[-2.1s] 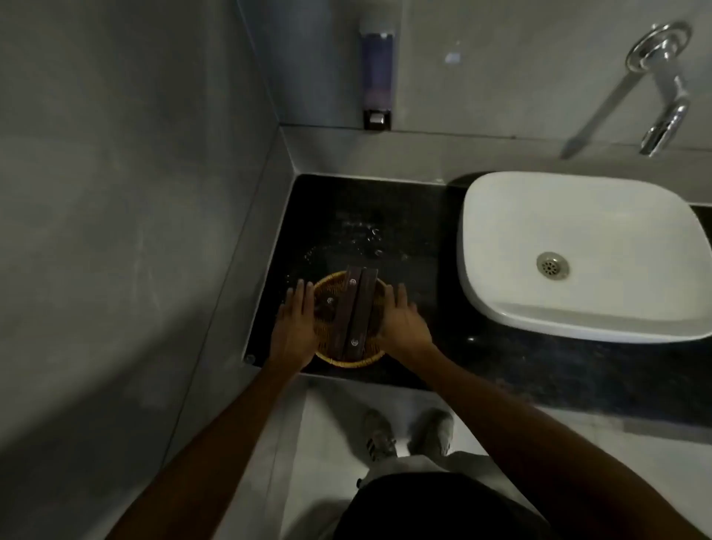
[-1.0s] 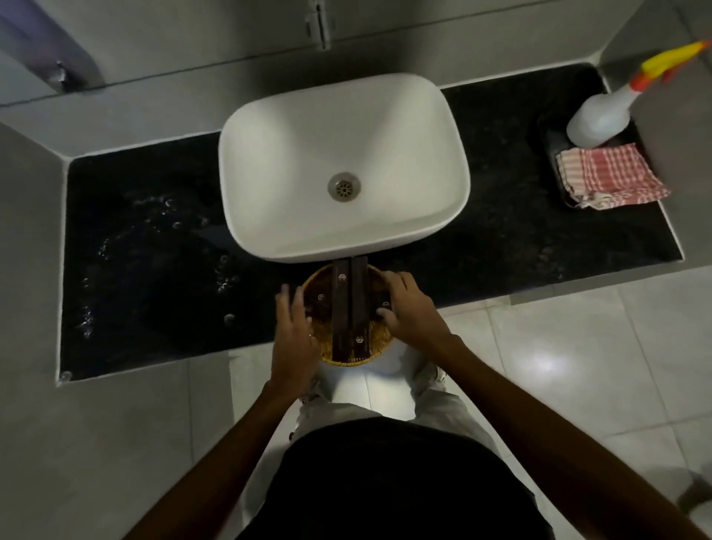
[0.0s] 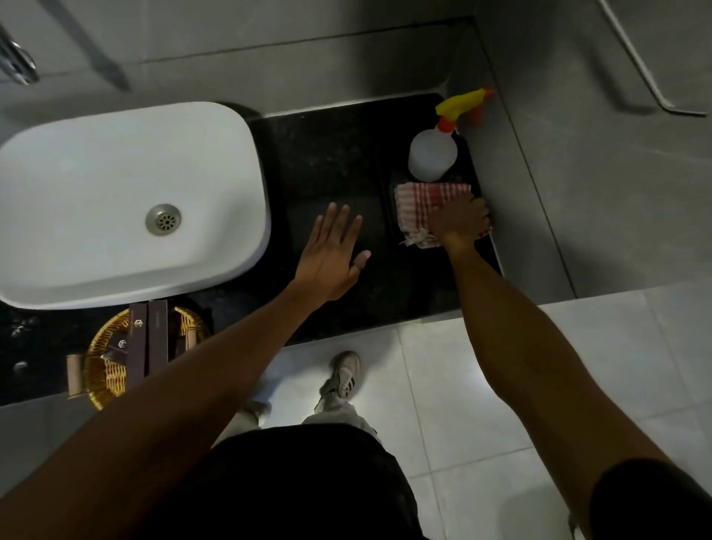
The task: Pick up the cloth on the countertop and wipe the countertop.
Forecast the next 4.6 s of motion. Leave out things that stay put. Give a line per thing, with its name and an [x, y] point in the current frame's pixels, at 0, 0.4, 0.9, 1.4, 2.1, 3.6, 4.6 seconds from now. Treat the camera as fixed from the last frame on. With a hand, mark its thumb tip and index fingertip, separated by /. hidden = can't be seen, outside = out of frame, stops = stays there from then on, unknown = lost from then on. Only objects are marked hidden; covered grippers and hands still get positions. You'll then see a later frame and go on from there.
red and white checked cloth: [436, 213] [390, 201] [74, 303] outside [12, 342] outside outside
left hand: [364, 251]/[353, 214] [330, 229]/[322, 217] [30, 302]/[46, 282] outside outside outside outside
right hand: [439, 215]/[466, 205] [379, 196]/[381, 185] [96, 284]/[111, 246] [5, 366]/[47, 331] outside/[60, 310] outside [4, 262]/[30, 227]

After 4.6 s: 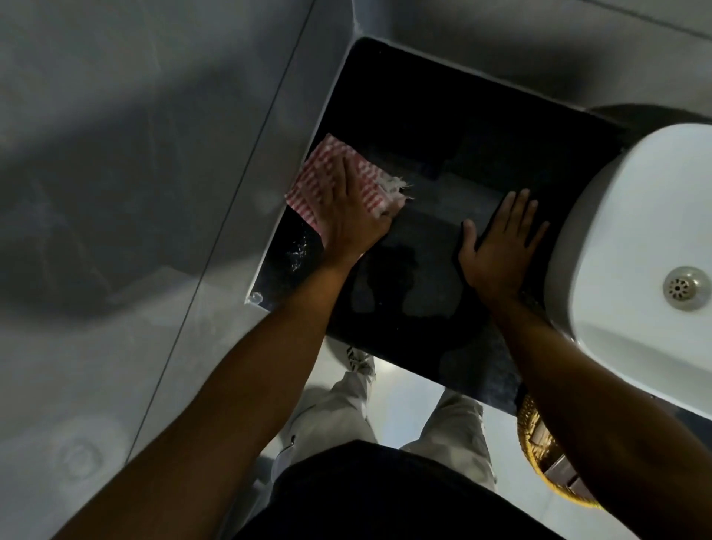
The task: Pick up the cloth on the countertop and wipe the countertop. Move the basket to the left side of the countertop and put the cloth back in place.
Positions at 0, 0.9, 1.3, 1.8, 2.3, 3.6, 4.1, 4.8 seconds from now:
round wicker basket with wooden blocks: [560, 459] [560, 459] [560, 459] [560, 459] [560, 459] [548, 424] [394, 298] [392, 297]
red and white checked cloth: [340, 189] [297, 292] [376, 316] [434, 368] [423, 207] [421, 187] [421, 187] [434, 173]
left hand: [400, 208]/[344, 166] [334, 278]/[292, 268] [417, 340]/[396, 306] [396, 307]/[337, 288] [357, 150]/[403, 179] [503, 420]/[512, 376] [353, 305]/[356, 251] [413, 167]/[409, 167]
right hand: [473, 223]/[520, 199] [471, 224]/[517, 199] [471, 237]/[498, 215] [494, 304]/[454, 308] [460, 215]/[456, 198] [594, 459]/[618, 427] [424, 323]/[448, 288] [467, 170]/[474, 169]

